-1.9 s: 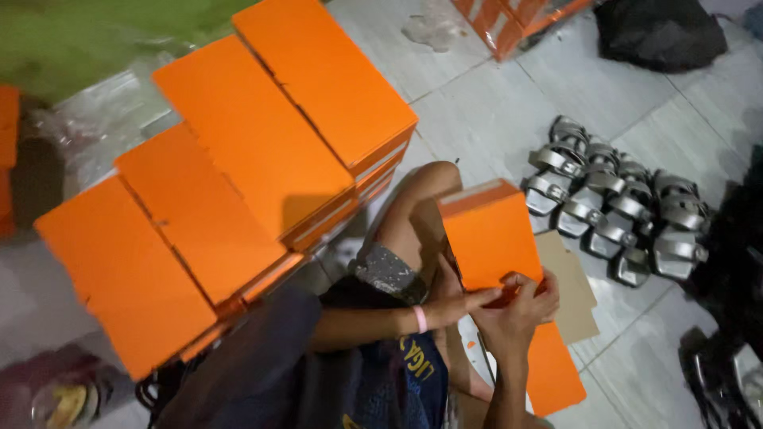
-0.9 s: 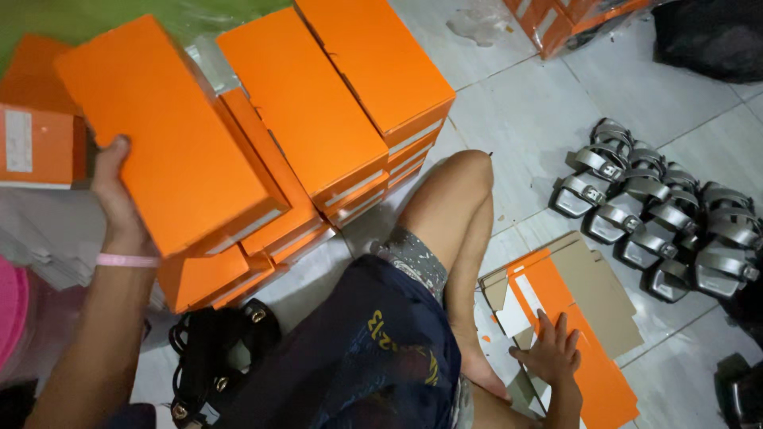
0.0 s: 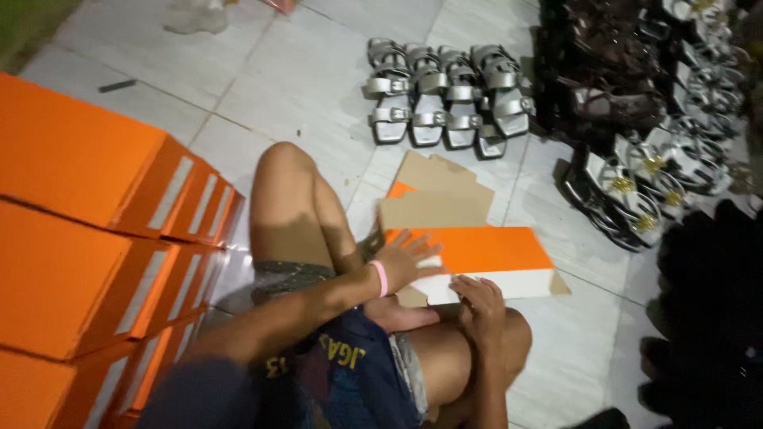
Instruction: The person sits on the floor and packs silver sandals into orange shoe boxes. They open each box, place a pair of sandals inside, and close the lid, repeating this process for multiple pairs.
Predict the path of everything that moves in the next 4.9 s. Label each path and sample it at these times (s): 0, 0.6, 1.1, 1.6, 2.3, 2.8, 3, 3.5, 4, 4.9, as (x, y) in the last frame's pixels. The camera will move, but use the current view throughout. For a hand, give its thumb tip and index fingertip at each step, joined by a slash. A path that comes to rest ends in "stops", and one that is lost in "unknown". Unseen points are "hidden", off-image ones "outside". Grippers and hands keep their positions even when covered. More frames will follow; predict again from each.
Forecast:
orange shoe box: (471, 253) (469, 219) (450, 241) (475, 231) (488, 268) (477, 254) (455, 256) (442, 233) (450, 252) (450, 252)
silver buckled sandal: (505, 98) (505, 98) (505, 98) (505, 98) (505, 98) (505, 98) (505, 98) (505, 98) (505, 98) (582, 111)
silver buckled sandal: (492, 61) (492, 61) (492, 61) (492, 61) (492, 61) (492, 61) (492, 61) (492, 61) (492, 61) (622, 209)
left hand: (412, 285)/(449, 265) (427, 323)/(450, 280) (390, 255)/(391, 215) (412, 255)/(427, 233) (427, 258)/(430, 220) (431, 239)/(427, 227) (395, 194)/(407, 197) (416, 185)/(416, 187) (397, 204)/(376, 175) (397, 201)/(376, 174)
right hand: (464, 291)/(455, 279) (479, 318)/(483, 304) (440, 287)/(449, 287) (475, 265)/(484, 253) (482, 284)/(483, 273) (489, 264)/(515, 251) (489, 283)/(508, 282) (484, 286)/(501, 267) (556, 157)/(560, 165) (646, 258)/(647, 237)

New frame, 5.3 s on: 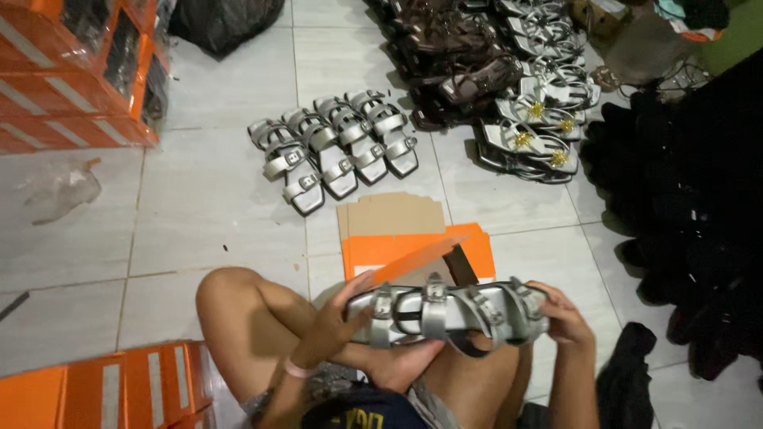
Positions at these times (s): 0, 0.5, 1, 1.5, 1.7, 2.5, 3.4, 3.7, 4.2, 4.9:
orange shoe box: (411, 272) (411, 272) (411, 272) (411, 272) (411, 272) (411, 272) (382, 266) (380, 263) (377, 264) (375, 271)
silver buckled sandal: (411, 313) (421, 316) (407, 278) (363, 255) (363, 255) (363, 255) (363, 255) (363, 255) hidden hidden
silver buckled sandal: (495, 316) (530, 348) (541, 333) (450, 308) (399, 272) (387, 274) (370, 270) (370, 270) (370, 270) hidden
left hand: (363, 304)/(371, 280) (379, 329)/(378, 303) (373, 290)/(376, 262) (377, 287)/(390, 285) (352, 288)/(363, 250) (339, 273)/(347, 267) (335, 289)/(332, 258) (344, 297)/(330, 251) (342, 288)/(328, 248) (348, 305)/(356, 288)
right hand: (543, 303)/(526, 287) (588, 341)/(570, 331) (611, 363)/(594, 339) (503, 327)/(500, 311) (468, 292)/(456, 271) (438, 293)/(426, 282) (423, 300)/(423, 260) (420, 292)/(423, 257) (375, 244)/(382, 211) (406, 307)/(388, 285)

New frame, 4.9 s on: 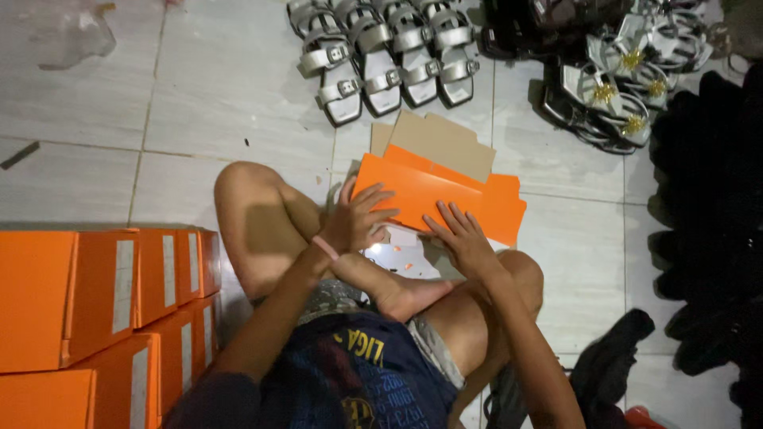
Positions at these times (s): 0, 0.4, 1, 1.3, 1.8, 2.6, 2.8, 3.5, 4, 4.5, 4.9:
orange shoe box: (417, 200) (424, 197) (426, 196) (422, 192) (410, 194) outside outside outside outside outside hidden
orange shoe box: (447, 157) (447, 157) (447, 157) (447, 157) (447, 157) (447, 157) (447, 157) (447, 157) (447, 157) (447, 157) (441, 177)
left hand: (380, 229)/(393, 213) (385, 230)/(395, 214) (400, 225)/(400, 219) (406, 225)/(401, 213) (387, 229)/(386, 223) outside outside outside outside (190, 315)/(181, 295) (231, 309)/(207, 293)
right hand: (439, 244)/(427, 218) (444, 244)/(431, 221) (419, 237)/(423, 229) (422, 226)/(428, 217) (405, 230)/(413, 187) (315, 297)/(315, 287) (347, 200)/(346, 190) (380, 203)/(376, 198) (391, 222)/(385, 212) (407, 236)/(416, 193) (441, 233)/(427, 204)

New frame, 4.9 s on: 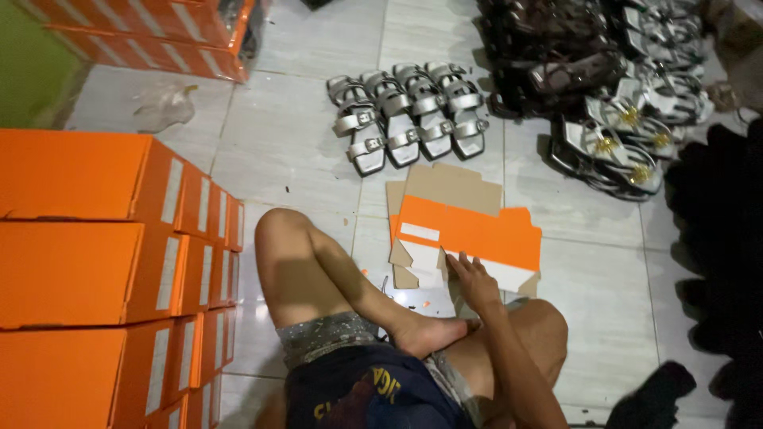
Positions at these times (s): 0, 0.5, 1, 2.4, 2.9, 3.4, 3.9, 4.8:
orange shoe box: (467, 236) (476, 270) (431, 267) (439, 265) (426, 247) (435, 229) (442, 225) (442, 225)
silver buckled sandal: (361, 133) (361, 133) (361, 133) (361, 133) (361, 133) (365, 135) (356, 120) (427, 273)
silver buckled sandal: (346, 93) (346, 93) (346, 93) (346, 93) (346, 93) (348, 93) (340, 79) (503, 309)
left hand: (278, 334)/(261, 318) (424, 368)/(484, 325) (402, 275)/(380, 234) (421, 258)/(410, 240) (378, 205)/(386, 204) (372, 160)/(370, 171) (364, 150)/(355, 135) (379, 260)/(384, 239)
right hand: (468, 285)/(454, 257) (514, 309)/(502, 302) (461, 290)/(475, 286) (472, 271)/(502, 248) (471, 293)/(488, 277) (472, 282)/(472, 270) (467, 278)/(477, 260) (567, 343)/(563, 318)

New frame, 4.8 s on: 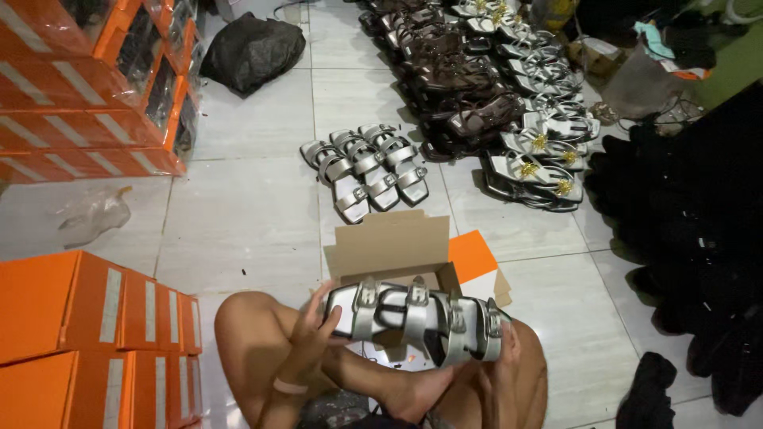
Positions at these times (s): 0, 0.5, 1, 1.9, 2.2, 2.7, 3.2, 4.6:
orange shoe box: (393, 262) (393, 262) (393, 262) (393, 262) (393, 262) (354, 212) hidden hidden
orange shoe box: (471, 260) (471, 260) (471, 260) (471, 260) (471, 260) (471, 260) (471, 260) (449, 241)
silver buckled sandal: (387, 312) (406, 290) (381, 301) (381, 301) hidden hidden hidden hidden
silver buckled sandal: (467, 330) (528, 298) (439, 291) (397, 282) (397, 282) (344, 260) hidden hidden
left hand: (341, 310)/(342, 288) (370, 298)/(357, 270) (369, 289)/(366, 267) (317, 322)/(310, 309) (328, 308)/(315, 289) (267, 301)/(234, 269) unknown
right hand: (530, 348)/(522, 326) (568, 335)/(557, 315) (496, 297)/(497, 285) (510, 306)/(520, 296) (516, 323)/(527, 312) (420, 272)/(418, 267) (188, 313)/(167, 279) (426, 315)/(436, 282)

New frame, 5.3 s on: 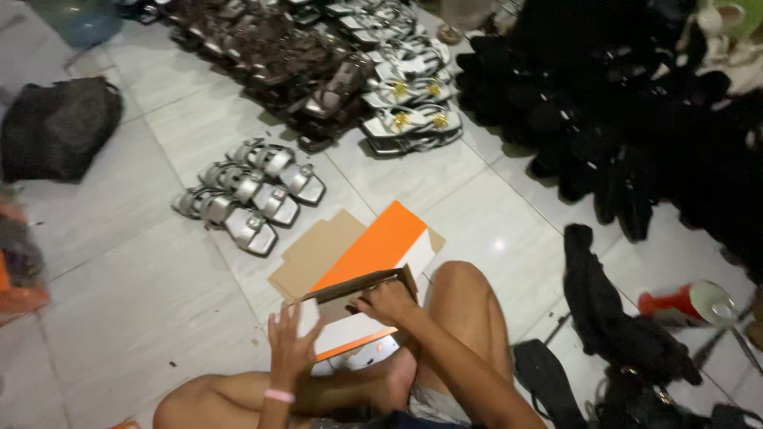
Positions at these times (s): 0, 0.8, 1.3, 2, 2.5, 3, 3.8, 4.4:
orange shoe box: (352, 312) (342, 305) (350, 314) (314, 319) (317, 301) (316, 318) stops
silver buckled sandal: (236, 223) (236, 223) (236, 223) (236, 223) (225, 228) (201, 223) (351, 346) (344, 339)
silver buckled sandal: (194, 203) (194, 203) (194, 203) (194, 203) (178, 206) (138, 198) (436, 341) (452, 333)
left hand: (314, 331)/(317, 311) (306, 316)/(297, 292) (319, 322)/(302, 318) (248, 341)/(270, 307) (242, 239)/(242, 240) (237, 250)/(219, 241) (292, 367)/(288, 343) (302, 372)/(294, 344)
right hand: (354, 302)/(368, 301) (371, 318)/(371, 299) (376, 307)/(385, 270) (390, 338)/(370, 305) (387, 317)/(366, 290) (382, 315)/(380, 283) (458, 322)/(451, 309) (510, 313)/(492, 309)

